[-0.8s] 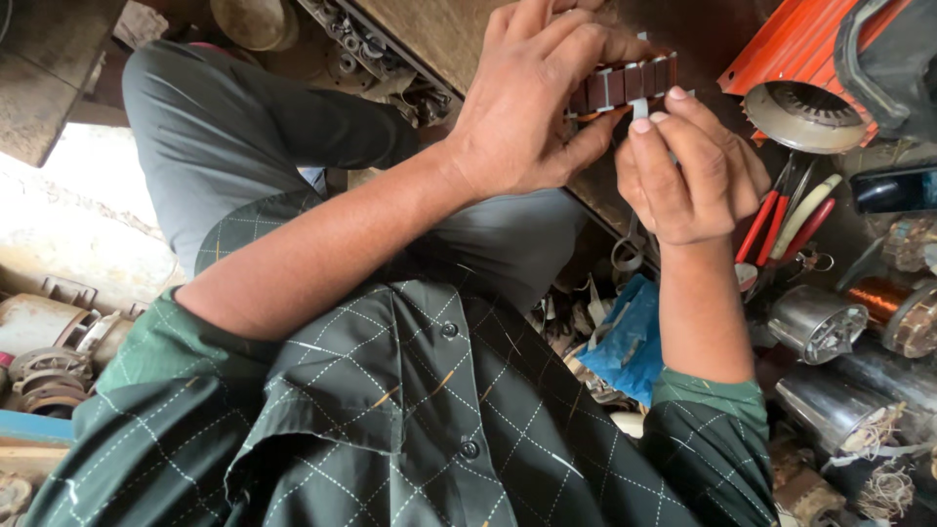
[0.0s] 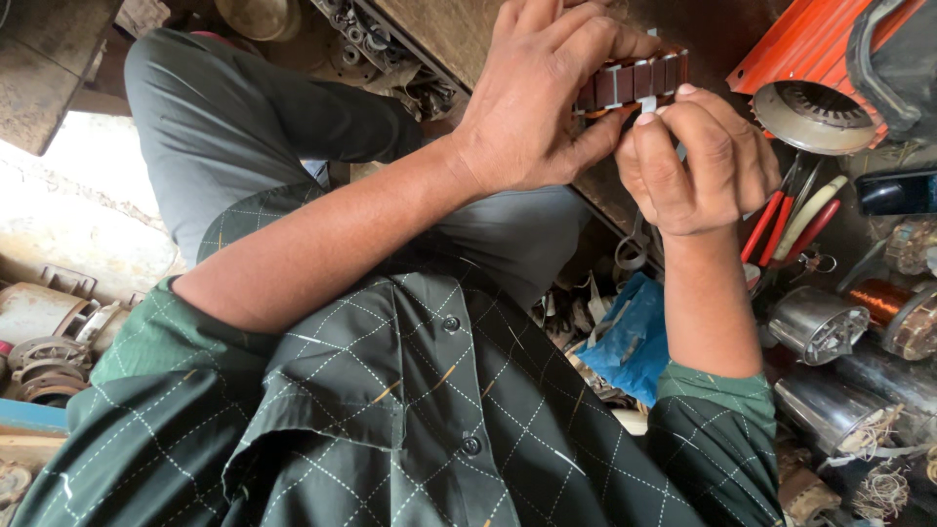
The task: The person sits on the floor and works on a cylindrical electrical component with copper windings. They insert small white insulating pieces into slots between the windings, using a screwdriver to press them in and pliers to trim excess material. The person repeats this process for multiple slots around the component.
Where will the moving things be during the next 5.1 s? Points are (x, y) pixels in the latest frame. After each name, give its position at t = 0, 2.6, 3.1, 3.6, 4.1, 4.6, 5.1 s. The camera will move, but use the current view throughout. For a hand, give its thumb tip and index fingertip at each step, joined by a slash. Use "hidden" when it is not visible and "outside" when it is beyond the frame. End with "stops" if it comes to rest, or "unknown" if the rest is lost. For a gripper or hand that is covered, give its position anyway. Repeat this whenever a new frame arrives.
copper-wound stator with shaft: (630, 82) (574, 85) (574, 123) (589, 128) (599, 123) (599, 151) (593, 141)
yellow-handled screwdriver: hidden hidden (718, 239) (718, 239) (718, 239) (712, 226) (774, 248)
white insulating strip: (649, 104) hidden (578, 142) (584, 155) (594, 149) (581, 196) (576, 188)
left hand: (603, 122)/(646, 47) (604, 113)/(653, 21) (569, 171)/(607, 94) (578, 170)/(610, 108) (587, 160)/(618, 100) (581, 213)/(602, 147) (575, 207)/(594, 141)
right hand: (660, 115)/(652, 120) (565, 104)/(581, 70) (587, 159)/(613, 129) (585, 162)/(612, 146) (593, 151)/(619, 136) (697, 225)/(727, 220) (746, 240)/(758, 229)

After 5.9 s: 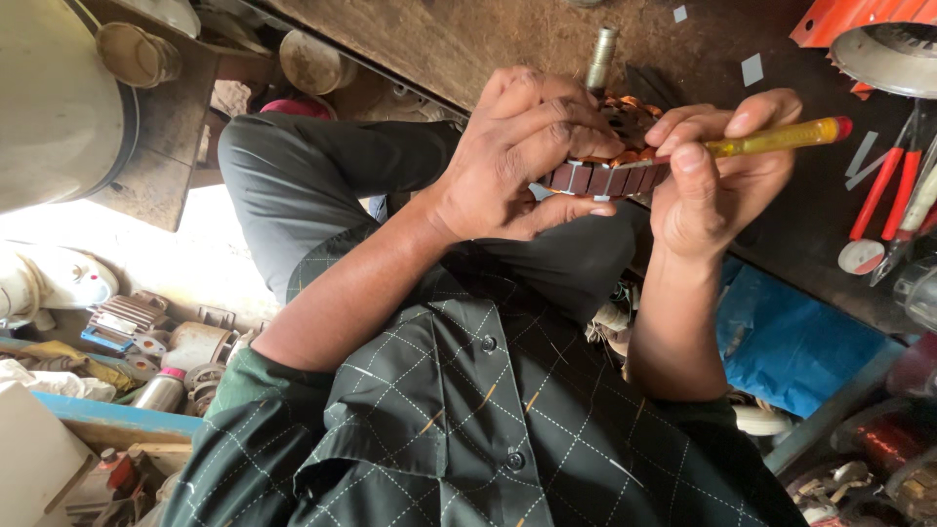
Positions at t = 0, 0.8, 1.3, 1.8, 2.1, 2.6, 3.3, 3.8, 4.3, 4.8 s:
copper-wound stator with shaft: (606, 152) (605, 158) (608, 155) (608, 154) (610, 153) (610, 151) (612, 139) (596, 106) (619, 112) (584, 115)
yellow-handled screwdriver: (739, 145) (732, 154) (737, 157) (744, 156) (746, 150) (749, 144) (774, 129) (774, 100) (837, 216) (816, 224)
white insulating strip: (602, 196) (602, 199) (605, 196) (606, 195) (608, 193) (609, 189) (607, 171) hidden hidden hidden
left hand: (605, 218)/(611, 141) (607, 222)/(611, 146) (610, 220)/(612, 140) (613, 219)/(615, 140) (615, 219)/(615, 137) (621, 213)/(616, 131) (611, 206)/(611, 103) (597, 160)/(591, 73) (598, 154)/(606, 42) (587, 136)/(579, 55)
right hand: (685, 144)/(736, 122) (673, 147)/(724, 131) (681, 151)/(732, 135) (683, 150)/(734, 129) (684, 150)/(734, 129) (682, 147)/(738, 125) (729, 131)/(773, 96) (736, 92)/(770, 63) (794, 207)/(804, 211) (813, 230)/(822, 204)

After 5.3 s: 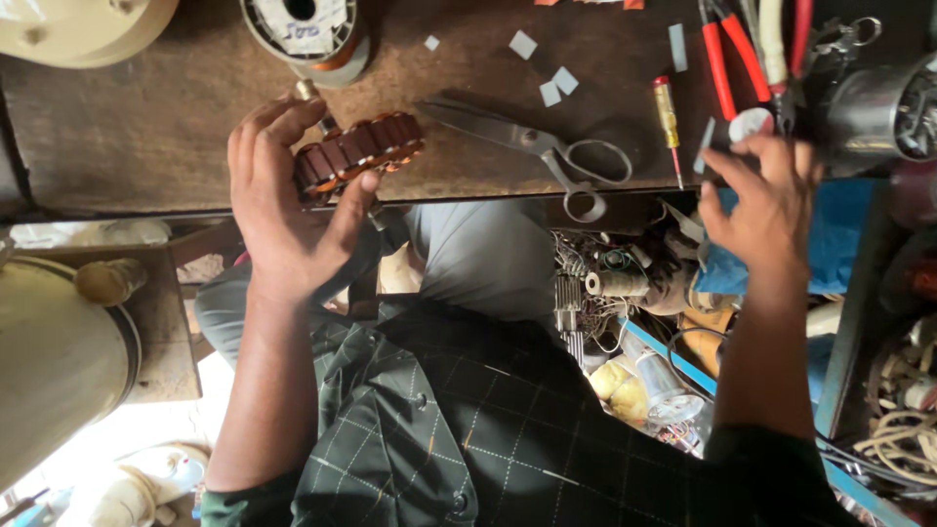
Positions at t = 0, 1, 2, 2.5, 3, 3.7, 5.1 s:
copper-wound stator with shaft: (356, 155) (331, 166) (353, 165) (352, 163) (351, 161) (337, 150) (309, 150)
white insulating strip: (704, 145) (433, 195) (315, 208) (315, 204) (314, 196) (331, 172) (362, 118)
left hand: (375, 171)/(311, 118) (376, 192)/(268, 141) (385, 217)/(355, 203) (387, 218)/(351, 198) (385, 210)/(343, 186) (366, 182)/(318, 144) (344, 162)/(283, 131)
right hand: (707, 187)/(705, 163) (458, 200)/(466, 173) (386, 213)/(370, 221) (390, 212)/(370, 217) (384, 207)/(373, 211) (378, 163)/(391, 141) (386, 103)/(402, 79)

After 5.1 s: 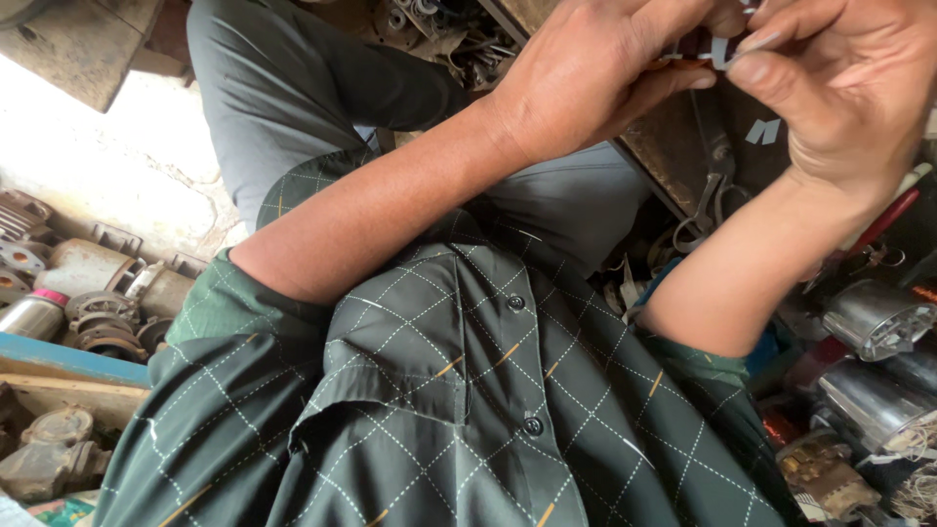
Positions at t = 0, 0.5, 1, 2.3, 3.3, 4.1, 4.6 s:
copper-wound stator with shaft: (695, 44) (723, 39) (710, 38) (748, 34) (748, 34) (742, 17) (705, 22)
large metal scissors: (717, 161) (718, 159) (719, 157) (673, 151) (664, 154) (749, 195) (749, 195)
white insulating strip: (720, 53) (782, 44) (758, 33) (797, 60) hidden (753, 48) (727, 27)
left hand: (709, 84)/(727, 14) (751, 73)/(764, 30) (723, 51)/(711, 47) (786, 63)/(771, 49) (769, 80)/(764, 65) (730, 69)/outside (672, 81)/outside
right hand: (741, 59)/(764, 51) (785, 54)/(787, 42) (699, 213)/(741, 180) (603, 226)/(607, 219) (609, 210)/(631, 226) (761, 52)/(787, 40) (720, 47)/(724, 50)

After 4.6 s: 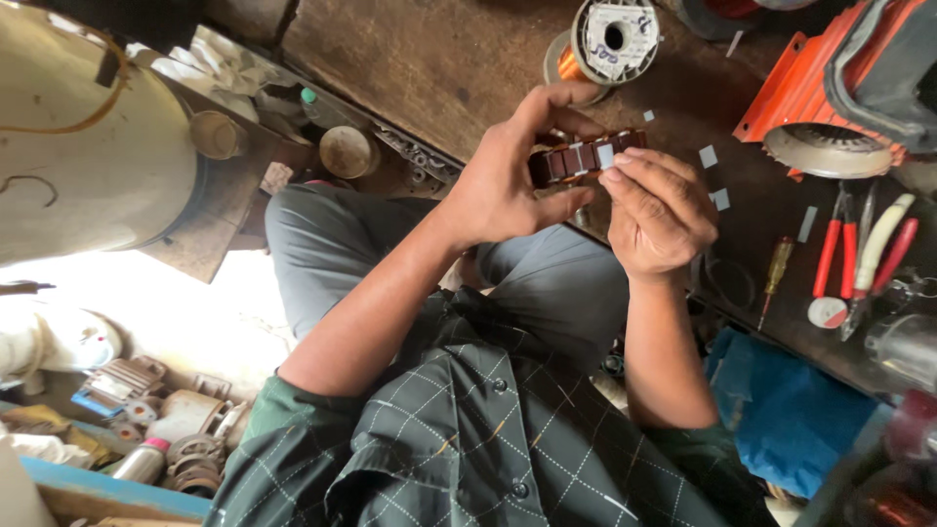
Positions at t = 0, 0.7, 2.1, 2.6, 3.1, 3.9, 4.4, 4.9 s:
copper-wound stator with shaft: (586, 158) (587, 147) (601, 136) (603, 137) (596, 136) (587, 143) (593, 136) (591, 133)
white insulating strip: (606, 157) (606, 149) (632, 156) (619, 159) (620, 154) (605, 146) (618, 139) (629, 134)
left hand: (583, 197)/(587, 93) (571, 172)/(589, 87) (616, 144)/(605, 137) (612, 140)/(612, 125) (609, 141)/(605, 127) (604, 153)/(561, 112) (610, 147)/(576, 91) (617, 138)/(595, 136)
right hand: (609, 169)/(608, 172) (611, 161)/(607, 160) (643, 173)/(653, 154) (629, 177)/(651, 148) (629, 164)/(646, 151) (617, 181)/(626, 168) (636, 169)/(646, 154) (652, 161)/(658, 143)

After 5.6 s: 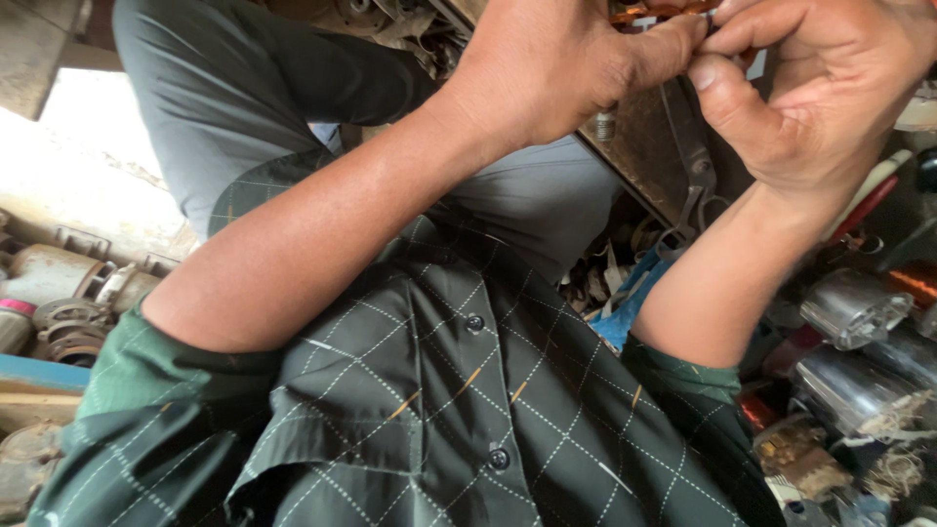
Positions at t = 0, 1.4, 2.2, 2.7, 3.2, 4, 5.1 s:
copper-wound stator with shaft: (659, 15) (583, 15) stops
pliers with cream and red handles: (867, 198) (867, 198) (867, 198) (867, 198) (867, 198) (917, 372) (558, 226)
white insulating strip: hidden outside outside (617, 67) (588, 77) (572, 56) (597, 40)
left hand: (688, 39)/(673, 19) (691, 11)/outside (685, 31)/outside (590, 77)/(589, 71) (587, 84)/(569, 79) (568, 61)/(547, 55) (594, 46)/(575, 41)
right hand: (711, 65)/(723, 56) outside outside (642, 150)/(658, 145) (759, 274)/(789, 278) (880, 399)/(881, 398) (523, 261)/(541, 227)

